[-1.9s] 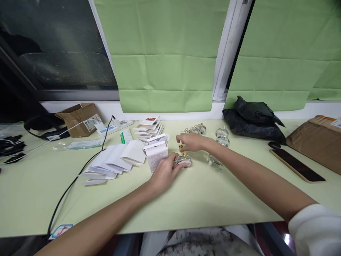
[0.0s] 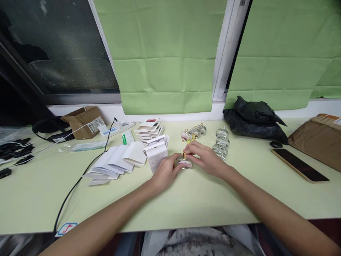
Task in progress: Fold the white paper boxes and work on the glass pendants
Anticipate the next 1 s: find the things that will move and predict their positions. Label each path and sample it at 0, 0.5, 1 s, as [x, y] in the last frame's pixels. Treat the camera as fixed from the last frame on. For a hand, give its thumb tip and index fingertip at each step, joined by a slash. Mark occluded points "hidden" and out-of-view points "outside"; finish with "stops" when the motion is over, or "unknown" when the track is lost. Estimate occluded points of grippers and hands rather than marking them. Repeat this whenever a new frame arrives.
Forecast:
round clear glass bottle: [184, 164] [184, 162] [179, 151]
small gold bottle cap: [184, 155] [186, 154] [181, 143]
right hand: [188, 156]/[186, 158] [187, 162]/[185, 158] [182, 150]/[180, 148]

